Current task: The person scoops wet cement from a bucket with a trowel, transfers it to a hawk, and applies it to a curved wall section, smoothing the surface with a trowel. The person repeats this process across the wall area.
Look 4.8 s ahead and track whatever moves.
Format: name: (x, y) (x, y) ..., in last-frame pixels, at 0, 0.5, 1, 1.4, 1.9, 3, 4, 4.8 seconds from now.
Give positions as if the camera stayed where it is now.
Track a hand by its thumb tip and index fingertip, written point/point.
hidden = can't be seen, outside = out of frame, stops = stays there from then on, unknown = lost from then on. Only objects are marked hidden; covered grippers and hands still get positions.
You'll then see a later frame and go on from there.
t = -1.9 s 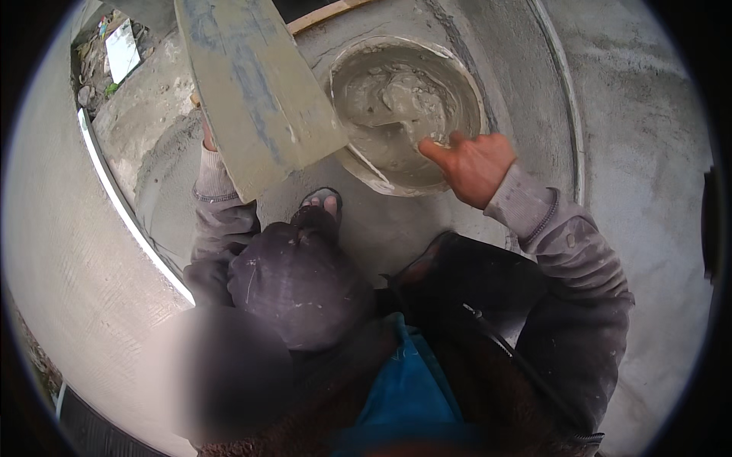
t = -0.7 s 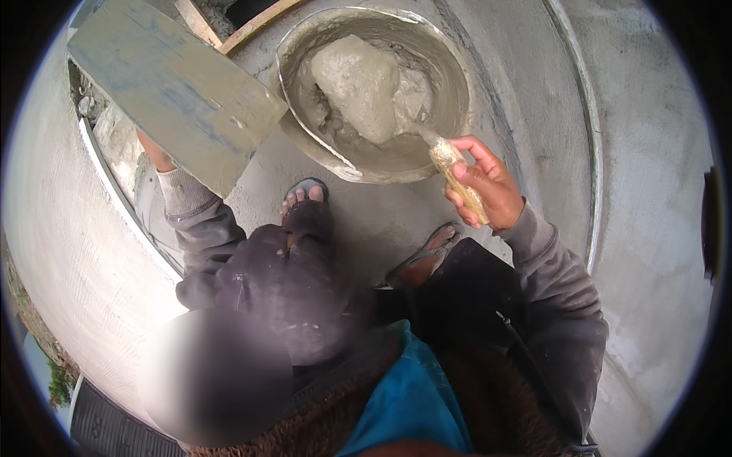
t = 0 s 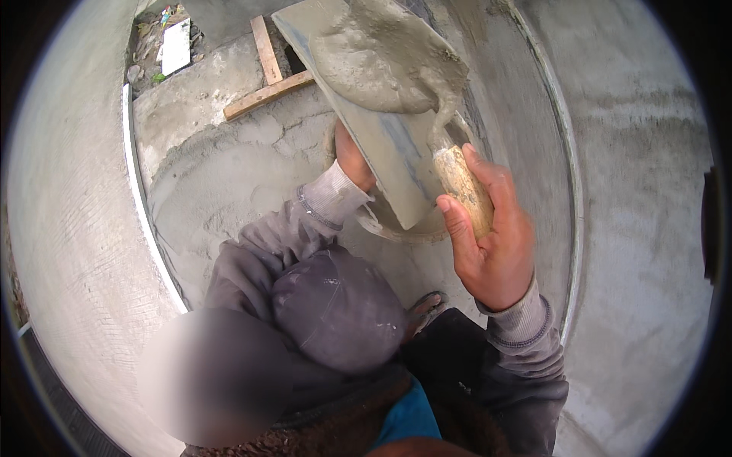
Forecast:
large rectangular plastering trowel: (372, 103) (268, 124) (219, 125) (265, 105) (344, 93) (457, 55) (469, 63) (496, 32)
wooden-handled scoop trowel: (439, 126) (454, 186) (422, 207) (469, 181) (445, 131) (456, 185) stops
left hand: (378, 112)/(387, 93) (248, 96)/(261, 89) (207, 119)/(216, 114) (235, 91)/(254, 79) (300, 75)/(335, 59) (444, 28)/(468, 33) (458, 58)/(441, 63) (463, 131)/(462, 138)
right hand: (451, 207)/(472, 160) (477, 220)/(479, 198) (442, 225)/(432, 216) (510, 228)/(496, 202) (463, 216)/(479, 164) (538, 181)/(537, 166) (465, 86)/(471, 79) (475, 37)/(482, 43)

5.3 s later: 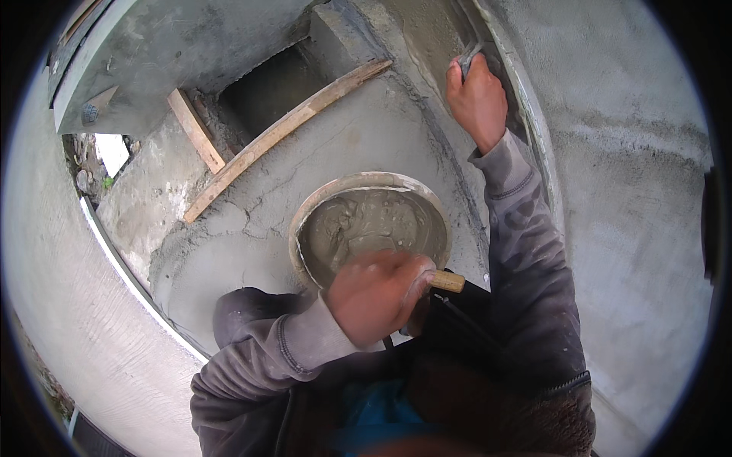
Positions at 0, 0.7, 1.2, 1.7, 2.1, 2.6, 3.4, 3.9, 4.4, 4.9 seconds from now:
large rectangular plastering trowel: (478, 51) (448, 73) (499, 91) (443, 88) (477, 87) (499, 136) (469, 120) (521, 164) (500, 139) (466, 110)
left hand: (424, 281)/(422, 272) (419, 292)/(422, 277) (424, 297)/(429, 284) (434, 299)/(439, 286) (436, 296)/(440, 285) (443, 320)/(453, 306) (444, 334)/(464, 318) (447, 343)/(459, 326) (442, 358)/(463, 339) (457, 351)/(465, 331)
right hand: (452, 67)/(467, 70) (429, 83)/(439, 83) (482, 98)/(491, 105) (424, 106)/(435, 105) (447, 83)/(457, 86) (483, 153)/(492, 158) (449, 130)/(461, 134) (497, 172)/(509, 170) (482, 145)/(490, 151) (445, 123)/(456, 126)

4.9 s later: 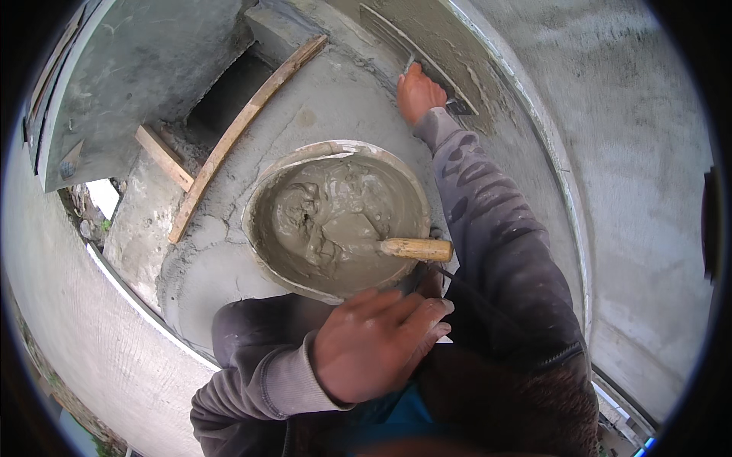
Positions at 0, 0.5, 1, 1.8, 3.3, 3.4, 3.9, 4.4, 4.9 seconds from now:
large rectangular plastering trowel: (420, 59) (426, 37) outside outside outside outside outside hidden outside
left hand: (436, 337)/(441, 310) (430, 339)/(439, 313) (410, 286)/(416, 255) (148, 198)/(146, 206) (168, 191)/(163, 195) (167, 191)/(162, 196) (169, 192)/(164, 197) stops
right hand: (401, 79)/(415, 79) (402, 61)/(420, 55) outside outside outside outside outside outside outside

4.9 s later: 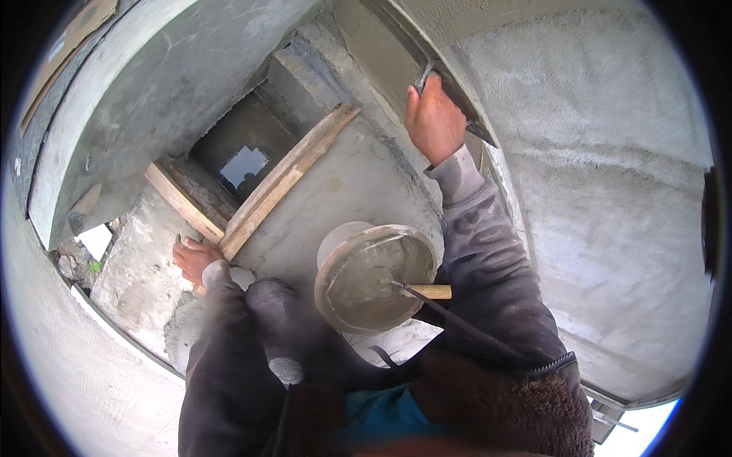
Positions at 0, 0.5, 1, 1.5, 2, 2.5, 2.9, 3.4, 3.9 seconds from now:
large rectangular plastering trowel: (435, 66) (435, 118) (484, 200) (421, 177) (286, 164) (268, 189) (264, 191) (267, 187) (255, 182)
left hand: (186, 236)/(179, 242) (185, 238)/(177, 238) (174, 210)/(172, 210) (413, 197)/(407, 178) (277, 193)/(274, 170) (258, 225)/(259, 193) (256, 228)/(260, 195) (256, 222)/(261, 187) (249, 214)/(253, 183)
right hand: (410, 93)/(428, 88) (426, 149)/(441, 132) (479, 220)/(493, 205) (424, 208)/(426, 187) (465, 72)/(491, 65) (428, 37)/(466, 28) (439, 40)/(475, 36) (420, 43)/(434, 36) (420, 44)/(430, 37)

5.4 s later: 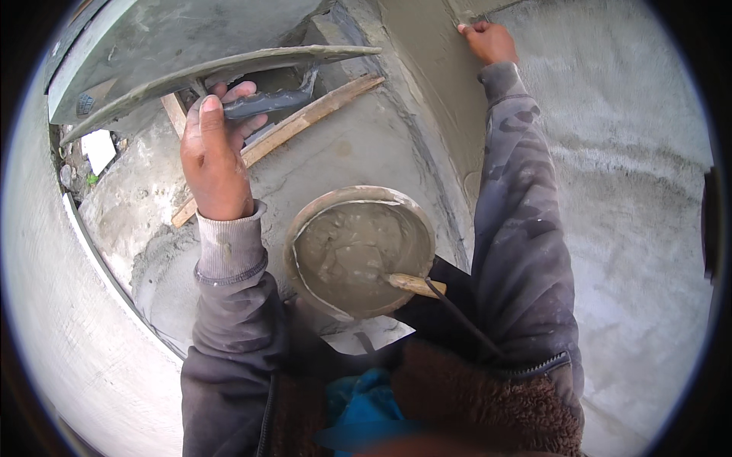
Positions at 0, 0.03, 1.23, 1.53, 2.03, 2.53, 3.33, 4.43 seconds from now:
large rectangular plastering trowel: (220, 75) (221, 75) (241, 61) (236, 61) (247, 64) (436, 149) (468, 194) (503, 201)
left hand: (206, 98)/(226, 83) (207, 97)/(227, 83) (214, 83)/(234, 72) (223, 80)/(242, 71) (241, 84)/(259, 73) (431, 168)/(426, 150) (470, 281)/(453, 257) (240, 134)/(255, 131)
right hand: (461, 29)/(473, 29) (462, 29)/(474, 29) (497, 79)/(499, 76) (500, 79)/(505, 75) (588, 324)/(578, 291) (502, 270)/(520, 257) (457, 207)/(471, 195) (484, 208)/(498, 204)

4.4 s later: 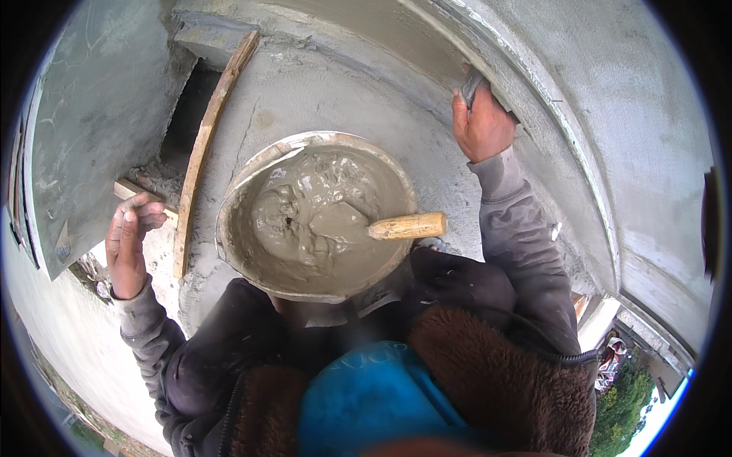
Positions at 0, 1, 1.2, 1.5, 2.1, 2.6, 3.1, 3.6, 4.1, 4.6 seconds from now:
large rectangular plastering trowel: (475, 66) (431, 79) (415, 69) (459, 55) (523, 66) (212, 112) (140, 156) (138, 186) (143, 182) (150, 192)
wooden-handled scoop trowel: (374, 230) (374, 230) (374, 230) (374, 230) (374, 230) (374, 230) (369, 232) (367, 232) (346, 245) (381, 231)
left hand: (125, 213)/(143, 195) (134, 190)/(152, 175) (130, 208)/(147, 192) (131, 197)/(149, 182) (135, 187)/(152, 174) (185, 139)/(235, 114) (121, 171)/(139, 148) (99, 192)/(95, 168) (94, 193)/(92, 172) (117, 183)/(119, 162)
right hand: (455, 89)/(471, 73) (424, 104)/(432, 89) (409, 95)/(418, 79) (433, 79)/(445, 72) (513, 98)/(525, 96) (257, 160)/(231, 124) (409, 228)/(421, 196) (418, 243)/(424, 214) (380, 255)/(384, 240) (451, 253)/(447, 231)

